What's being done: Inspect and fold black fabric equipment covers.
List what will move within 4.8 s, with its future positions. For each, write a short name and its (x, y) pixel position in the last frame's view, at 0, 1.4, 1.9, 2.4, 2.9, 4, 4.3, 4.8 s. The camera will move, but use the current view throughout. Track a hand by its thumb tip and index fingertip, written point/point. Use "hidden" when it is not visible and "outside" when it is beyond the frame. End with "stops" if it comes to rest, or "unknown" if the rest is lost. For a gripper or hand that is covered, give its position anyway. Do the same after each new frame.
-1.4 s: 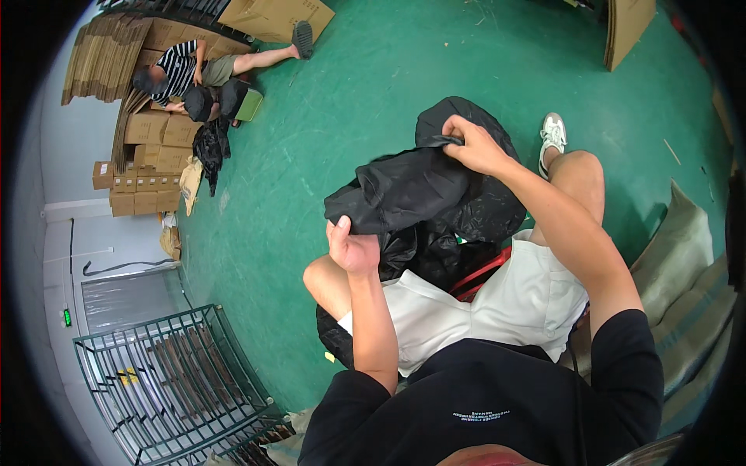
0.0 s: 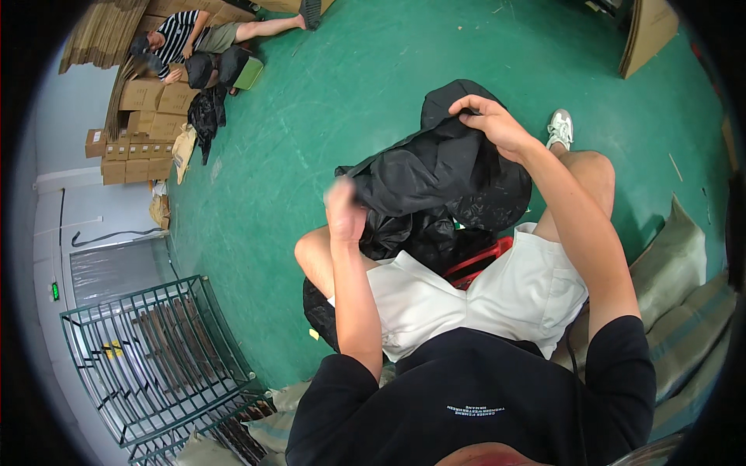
black fabric cover: (417, 170) (413, 182) (427, 208) (440, 170) (428, 152) (435, 65) (434, 45) (452, 135)
left hand: (348, 180)/(358, 170) (341, 160)/(372, 169) (310, 205)/(338, 190) (323, 168)/(363, 137) (352, 180)/(384, 157) (381, 78)/(366, 59) (379, 62)/(369, 48) (437, 164)/(441, 174)
right hand: (463, 121)/(454, 114) (438, 139)/(435, 143) (522, 171)/(457, 172) (505, 124)/(462, 128) (485, 118)/(465, 117) (491, 42)/(485, 36) (486, 28)/(481, 25) (519, 150)/(525, 154)

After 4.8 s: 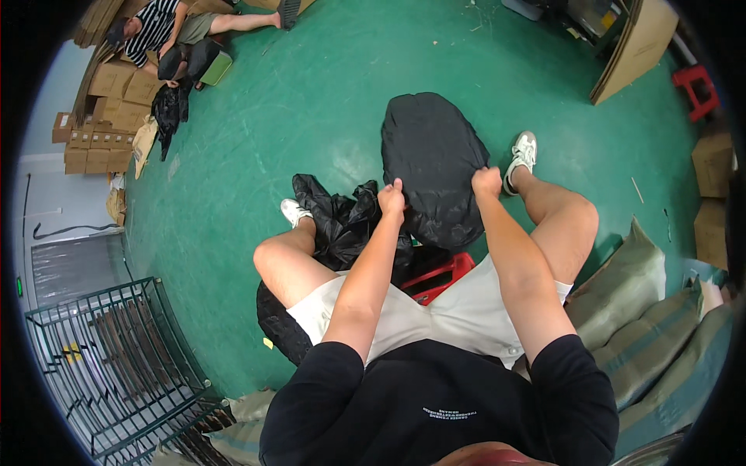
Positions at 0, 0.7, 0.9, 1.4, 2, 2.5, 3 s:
black fabric cover: (432, 157) (428, 178) stops
black fabric cover: hidden hidden hidden (400, 224) (371, 184) (420, 157) (416, 139)
left hand: (406, 177)/(409, 187) (414, 199)/(414, 203) (424, 218)/(414, 214) (412, 243)/(399, 227) (386, 213)/(376, 211) (441, 227)/(420, 204) (409, 182)/(398, 176)
right hand: (490, 171)/(495, 175) (492, 197)/(506, 198) (490, 174)/(504, 169) (465, 161)/(466, 147) (414, 167)/(404, 193) (441, 139)/(417, 146) (446, 141)/(423, 129)

